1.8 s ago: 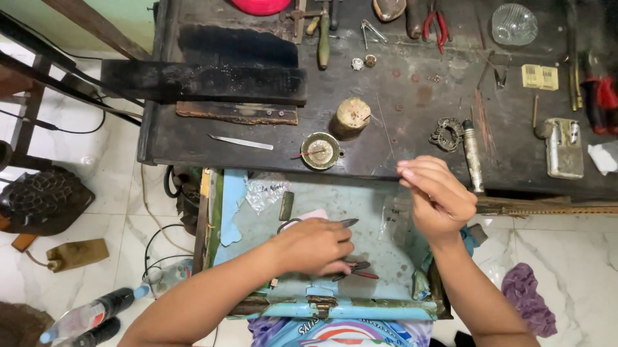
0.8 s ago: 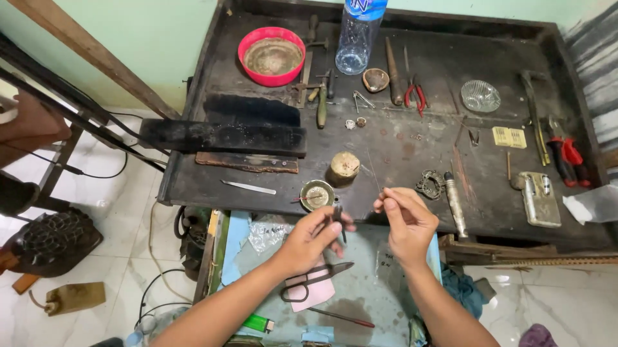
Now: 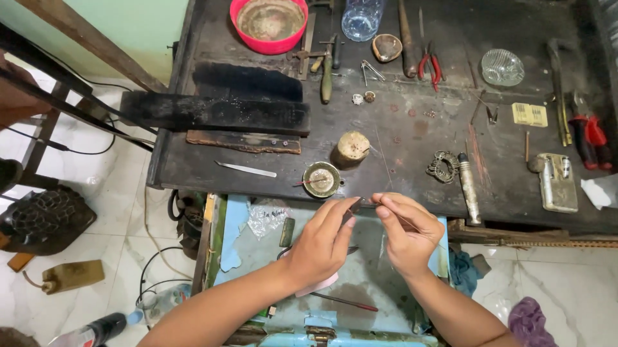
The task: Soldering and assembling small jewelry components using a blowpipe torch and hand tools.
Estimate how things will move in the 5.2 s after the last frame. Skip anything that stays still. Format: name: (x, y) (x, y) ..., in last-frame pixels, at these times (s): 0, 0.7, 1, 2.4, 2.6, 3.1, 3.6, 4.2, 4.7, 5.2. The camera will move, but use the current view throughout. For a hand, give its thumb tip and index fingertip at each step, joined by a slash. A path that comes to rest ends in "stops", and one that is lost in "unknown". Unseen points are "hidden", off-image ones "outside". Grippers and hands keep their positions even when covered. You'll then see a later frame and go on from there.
dark pliers with worn red handles: (348, 214) (352, 219) (352, 221) (354, 236) (354, 236) (353, 238) (354, 243) (350, 267) (348, 271) (342, 276)
thin copper wire: (401, 218) (392, 226) (392, 228) (390, 245) (389, 245) (389, 247) (392, 253) (392, 268) (393, 262) (391, 282)
left hand: (351, 220)/(359, 200) (354, 229)/(360, 207) (354, 226)/(361, 215) (354, 239)/(359, 229) (353, 239)/(359, 229) (350, 240)/(358, 226) (349, 243)/(360, 231) (374, 266)/(355, 264) (370, 277)/(354, 272) (367, 289)/(357, 280)
right hand: (379, 210)/(382, 204) (367, 216)/(369, 211) (364, 220)/(370, 214) (362, 236)/(366, 234) (363, 237)/(367, 235) (365, 237)/(367, 235) (365, 241)/(366, 239) (367, 270)/(363, 240) (363, 276)/(356, 238) (357, 294)/(368, 283)

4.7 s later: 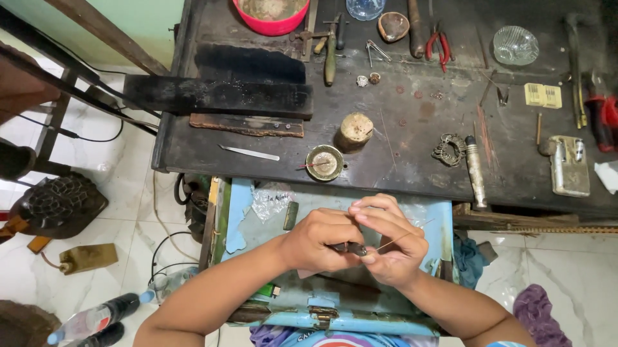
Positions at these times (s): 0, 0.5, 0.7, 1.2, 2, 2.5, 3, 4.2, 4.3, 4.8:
dark pliers with worn red handles: (349, 249) (342, 253) (342, 257) (340, 250) (350, 228) (347, 229) (345, 232) hidden hidden (337, 251)
thin copper wire: (394, 240) (391, 260) (391, 264) (389, 259) (398, 229) (395, 229) (393, 231) (409, 197) (407, 194) hidden
left hand: (371, 255)/(355, 250) (368, 267)/(358, 258) (367, 268)/(351, 260) (367, 265)/(351, 255) (367, 233)/(375, 238) (363, 229)/(369, 235) (357, 233)/(361, 237) (356, 255)/(358, 252) (368, 248)/(372, 247) (358, 206)/(367, 198)
right hand: (363, 253)/(357, 217) (356, 271)/(368, 260) (357, 273)/(370, 264) (362, 266)/(367, 261) (369, 228)/(374, 230) (364, 228)/(370, 228) (360, 231)/(367, 231) (385, 189)/(390, 189) (385, 180)/(384, 179) (362, 205)/(362, 216)

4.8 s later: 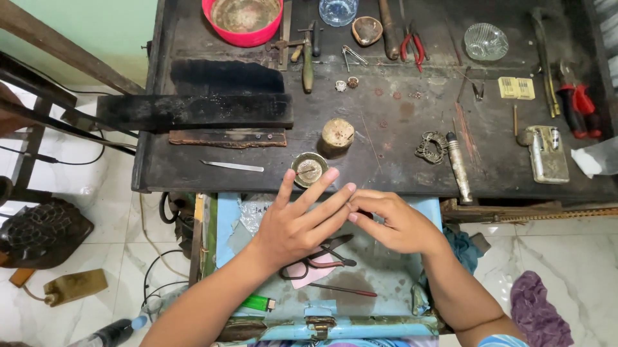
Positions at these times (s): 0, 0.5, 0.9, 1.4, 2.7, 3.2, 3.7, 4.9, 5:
thin copper wire: hidden hidden hidden (333, 195) (341, 204) (342, 207) stops
tiny round metal jewelry piece: hidden (370, 153) (378, 151) (343, 191) (349, 203) stops
left hand: (344, 212)/(353, 203) (317, 192)/(324, 188) (316, 192)/(321, 191) (323, 196)/(333, 197) (330, 205)/(341, 208) stops
right hand: (349, 210)/(350, 221) (381, 163)/(372, 155) (386, 157)/(379, 151) (350, 191)/(347, 183) (349, 204)/(351, 196) (349, 209)/(350, 201) stops

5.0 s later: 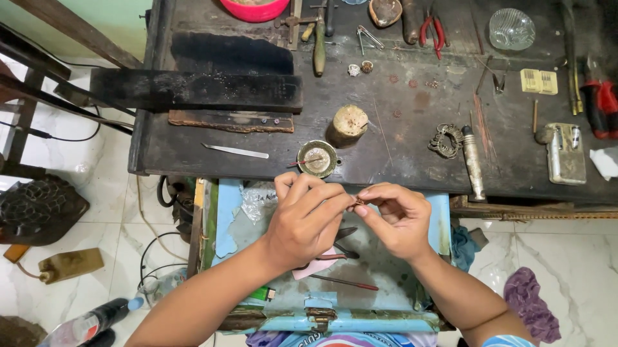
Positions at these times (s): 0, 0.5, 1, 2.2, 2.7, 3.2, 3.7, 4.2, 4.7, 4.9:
left hand: (341, 197)/(353, 205) (341, 197)/(353, 205) (341, 199)/(352, 205) (347, 213)/(352, 207) stops

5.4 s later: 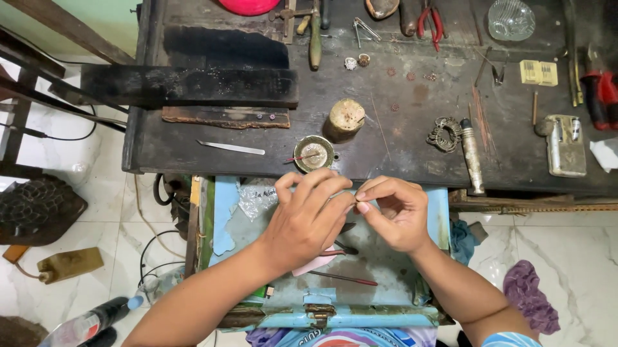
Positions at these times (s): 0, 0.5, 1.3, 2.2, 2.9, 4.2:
dark pliers with worn red handles: (340, 250) (346, 240) (355, 227) (355, 234) (358, 229) (360, 220)
thin copper wire: (353, 200) (369, 174) (365, 184) (336, 188) (357, 181) (335, 186)
tiny round metal jewelry piece: (358, 200) (406, 185) (397, 198) (387, 210) (392, 197) (375, 209)
left hand: (350, 206)/(353, 196) (344, 255)/(348, 252) (363, 237)/(367, 208) (361, 239)/(362, 225) (364, 234)/(369, 206) (362, 233)/(363, 200)
right hand: (359, 202)/(361, 200) (407, 187)/(409, 187) (399, 200)/(404, 199) (389, 215)/(394, 214) (395, 202)/(399, 201) (378, 214)/(383, 211)

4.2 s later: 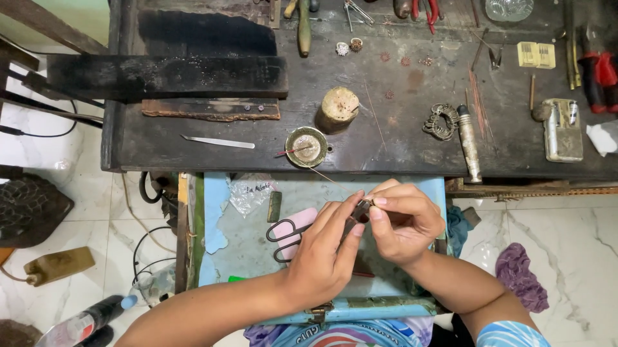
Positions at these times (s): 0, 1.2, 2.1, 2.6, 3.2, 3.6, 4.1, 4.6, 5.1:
dark pliers with worn red handles: (356, 214) (357, 217) (340, 211) (320, 192) (324, 187) (337, 214) (337, 229) (332, 236) (328, 232)
thin copper wire: (329, 179) (319, 181) (315, 175) (299, 155) (300, 163) (319, 183) (329, 187) (339, 189) (342, 190)
tiny round metal jewelry piece: (372, 203) (370, 208) (362, 186) (349, 158) stops
left hand: (358, 228)/(359, 194) (360, 229)/(362, 194) (356, 219)/(346, 196) (339, 195)/(329, 200) (337, 187)/(332, 196) (349, 204)/(344, 213) (347, 226)/(352, 229) (352, 237)/(329, 236) (349, 233)/(319, 232)
right hand: (374, 208)/(380, 204) (376, 211)/(381, 208) (363, 189)/(371, 180) (355, 164)/(352, 155) (358, 172)/(358, 158) (355, 209)/(360, 198) (355, 241)/(367, 219) (350, 242)/(359, 233) (346, 240)/(355, 230)

